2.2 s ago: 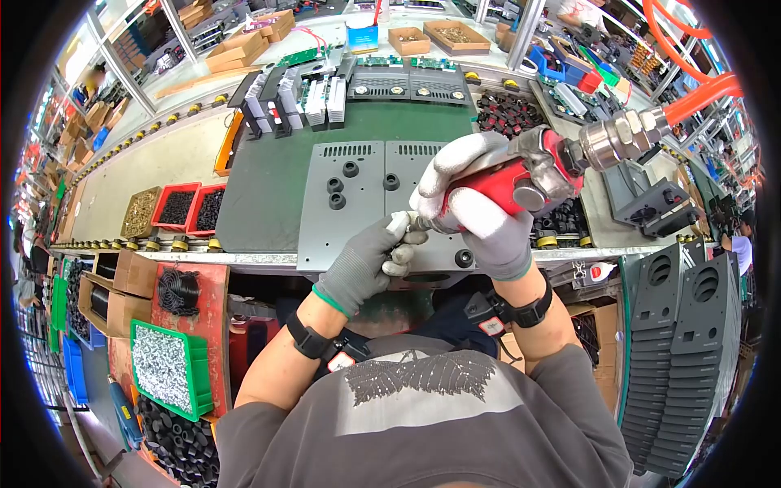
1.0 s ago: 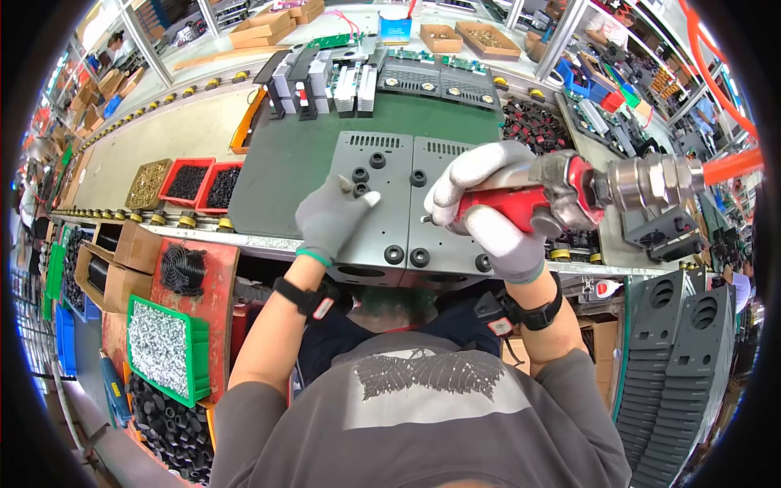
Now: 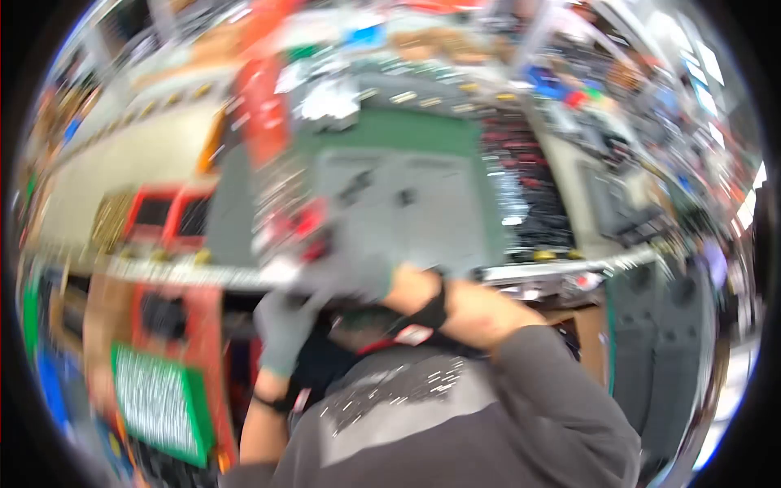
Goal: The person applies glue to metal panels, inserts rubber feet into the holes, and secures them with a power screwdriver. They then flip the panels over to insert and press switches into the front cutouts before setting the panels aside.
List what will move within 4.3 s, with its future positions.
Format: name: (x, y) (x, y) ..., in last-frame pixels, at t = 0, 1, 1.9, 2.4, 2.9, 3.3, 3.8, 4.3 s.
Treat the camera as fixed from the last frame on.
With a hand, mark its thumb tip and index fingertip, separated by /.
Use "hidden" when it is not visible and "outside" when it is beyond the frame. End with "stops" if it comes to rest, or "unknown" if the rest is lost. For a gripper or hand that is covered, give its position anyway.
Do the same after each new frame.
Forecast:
red pneumatic screwdriver: (297, 232) (394, 151) (625, 218) (605, 217) (570, 125) (524, 110) (491, 103) (513, 91)
black rubber foot: (362, 179) (362, 179) (362, 179) (362, 179) (429, 162) (463, 164) hidden hidden
left hand: (323, 292)/(304, 292) (322, 252)/(333, 255) (464, 216)/(476, 229) (445, 197)/(441, 211) (433, 171)/(422, 156) (468, 174)/(464, 161) (469, 173)/(456, 162) (461, 158)/(455, 154)
right hand: (278, 266)/(273, 236) (354, 212)/(369, 196) (597, 225)/(586, 189) (552, 226)/(569, 197) (536, 122)/(539, 107) (497, 110)/(499, 99) (476, 111)/(474, 105) (497, 98)/(502, 93)

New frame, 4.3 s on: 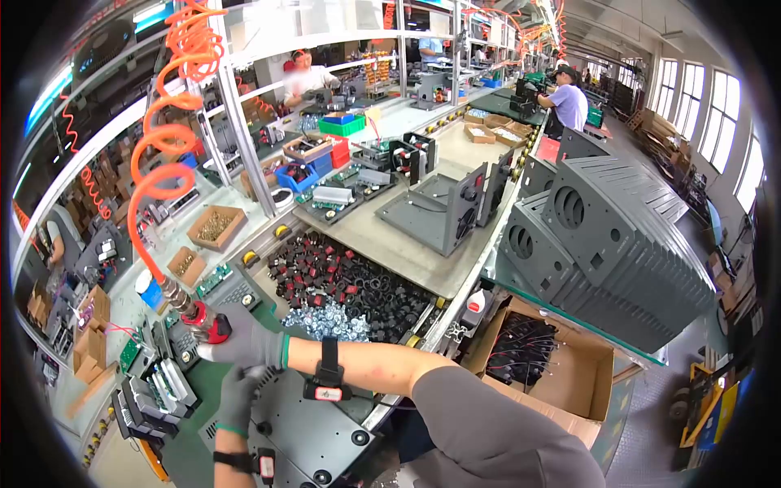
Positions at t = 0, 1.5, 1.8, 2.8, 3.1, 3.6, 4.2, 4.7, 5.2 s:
red pneumatic screwdriver: (210, 328) (204, 432) (205, 441) (219, 421) (214, 408) (192, 360) (184, 370) (177, 378) (189, 449)
black rubber foot: (264, 427) (264, 427) (264, 427) (264, 427) (264, 427) (240, 400) stops
left hand: (260, 374)/(257, 370) (232, 423)/(240, 428) (242, 428)/(246, 436) (226, 431)/(236, 432) (262, 443)/(239, 431) (247, 408)/(235, 399) (243, 409)/(238, 399) (230, 414)/(229, 402) (221, 437)/(229, 430)
right hand: (205, 354)/(205, 342) (204, 472)/(180, 445) (204, 475)/(177, 448) (213, 471)/(189, 442) (205, 442)/(185, 425) (185, 390)/(176, 376) (191, 392)/(183, 378) (170, 393)/(159, 377) (184, 464)/(168, 438)

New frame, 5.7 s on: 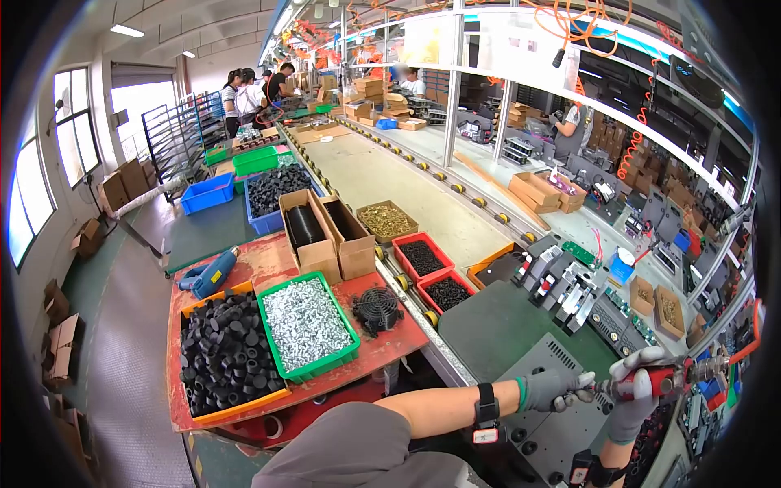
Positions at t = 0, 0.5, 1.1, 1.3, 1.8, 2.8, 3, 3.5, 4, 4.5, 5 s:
red pneumatic screwdriver: (649, 383) (645, 382) (644, 367) (656, 356) (631, 333) (668, 367) (652, 420) (641, 426) (645, 434) (645, 436) (664, 428)
black rubber foot: hidden hidden (541, 369) (542, 368) (575, 366) stops
left hand: (593, 373)/(589, 389) (587, 373)/(583, 389) (544, 378)/(545, 366) (546, 377)/(544, 365) (576, 376)/(575, 362) (517, 271)/(520, 277) (327, 191)/(334, 192) (209, 314)/(201, 310) (222, 322)/(203, 317) (544, 383)/(544, 370) (548, 390)/(551, 378)
right hand: (642, 373)/(649, 352) (632, 375)/(639, 352) (629, 363)/(637, 345) (630, 351)/(639, 338) (613, 329)/(618, 322) (668, 353)/(667, 345) (645, 413)/(647, 404) (621, 418)/(629, 414) (628, 430)/(636, 419) (629, 432)/(639, 420) (654, 421)/(661, 403)

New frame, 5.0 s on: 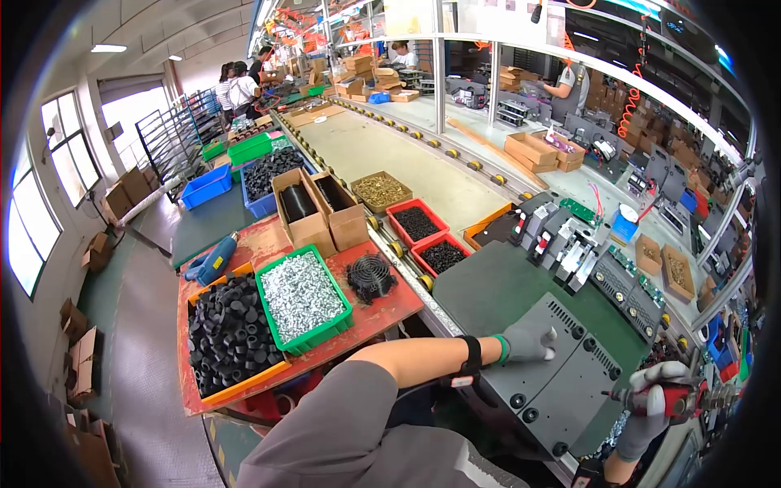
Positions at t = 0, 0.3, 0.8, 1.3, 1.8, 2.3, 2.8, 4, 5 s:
red pneumatic screwdriver: (669, 400) (649, 379) (632, 371) (634, 372) (634, 386) (651, 416) (662, 398) (625, 278) (584, 252)
black rubber foot: hidden hidden hidden hidden (551, 351) (551, 351) (549, 351) (523, 294) (547, 299)
left hand: (548, 353)/(551, 340) (557, 365)/(568, 364) (574, 350)/(572, 372) (568, 349)/(572, 361) (572, 358)/(575, 372) (582, 374)/(575, 392) (544, 358)/(545, 341) (528, 307)/(529, 293) (546, 307)/(546, 294)
right hand: (658, 391)/(666, 370) (640, 371)/(649, 342) (614, 363)/(625, 333) (614, 362)/(628, 333) (605, 380)/(627, 354) (620, 409)/(642, 389) (633, 387)/(653, 367) (602, 275)/(607, 262) (563, 253)/(568, 246)

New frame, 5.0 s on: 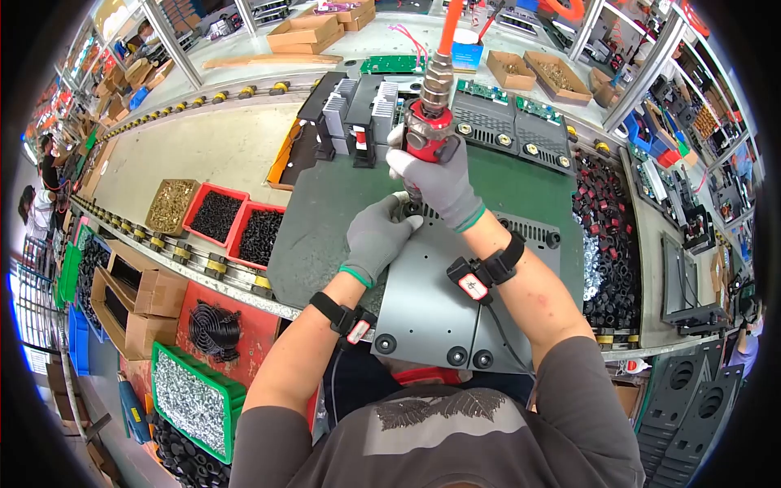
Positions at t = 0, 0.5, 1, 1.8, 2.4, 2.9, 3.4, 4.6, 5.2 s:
red pneumatic screwdriver: (427, 134) (425, 130) (624, 271) (622, 286) (617, 290) (624, 280) (597, 276) hidden (625, 310)
gray L-shaped metal panel: (431, 287) (431, 287) (431, 287) (431, 287) (431, 287) (431, 287) (431, 287) (413, 334) (465, 254)
gray L-shaped metal panel: (515, 299) (515, 299) (515, 299) (515, 299) (515, 299) (515, 299) (515, 299) (621, 293) (574, 290)
left hand: (417, 222)/(406, 202) (414, 217)/(401, 200) (327, 258)/(351, 237) (227, 392)/(218, 369) (322, 245)/(336, 235) (148, 402)/(140, 383) (366, 395)/(372, 376) (468, 417)/(435, 421) (470, 328)/(470, 317)
right hand: (392, 155)/(394, 139) (399, 151)/(402, 137) (615, 260)/(617, 246) (598, 298)/(603, 279) (599, 297)/(610, 278) (595, 292)/(604, 271) (589, 301)/(600, 283) (653, 315)/(659, 293) (561, 329)/(549, 323)

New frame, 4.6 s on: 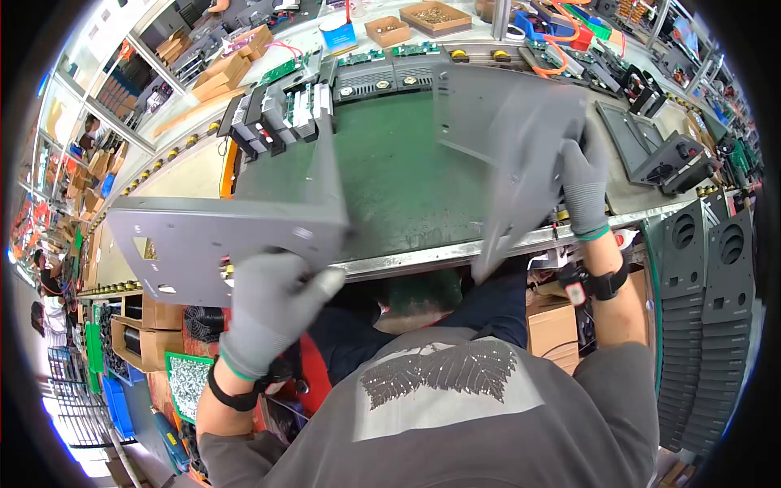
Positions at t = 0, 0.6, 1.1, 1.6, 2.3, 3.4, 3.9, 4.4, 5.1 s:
gray L-shaped metal panel: (275, 220) (358, 178) (353, 175) (355, 167) (355, 167) (355, 167) (355, 167) (355, 167) (352, 177)
gray L-shaped metal panel: (519, 146) (473, 166) (457, 152) stops
red rocker switch: hidden hidden hidden hidden hidden (524, 188) (510, 160) (504, 157) (504, 157)
left hand: (336, 277)/(309, 287) (382, 235)/(380, 226) (378, 252)/(374, 235) (476, 265)/(475, 254) (471, 258)/(471, 248) (510, 199)/(510, 150) (511, 177)/(500, 132) (517, 183)/(497, 117) (290, 196)/(283, 154)
right hand: (560, 146)/(556, 124) (480, 210)/(469, 210) (556, 177)/(553, 188) (543, 133)/(541, 129) (514, 119)/(516, 116) (528, 199)/(530, 170) (514, 174)/(524, 138) (526, 171)/(541, 121) (385, 231)/(363, 204)

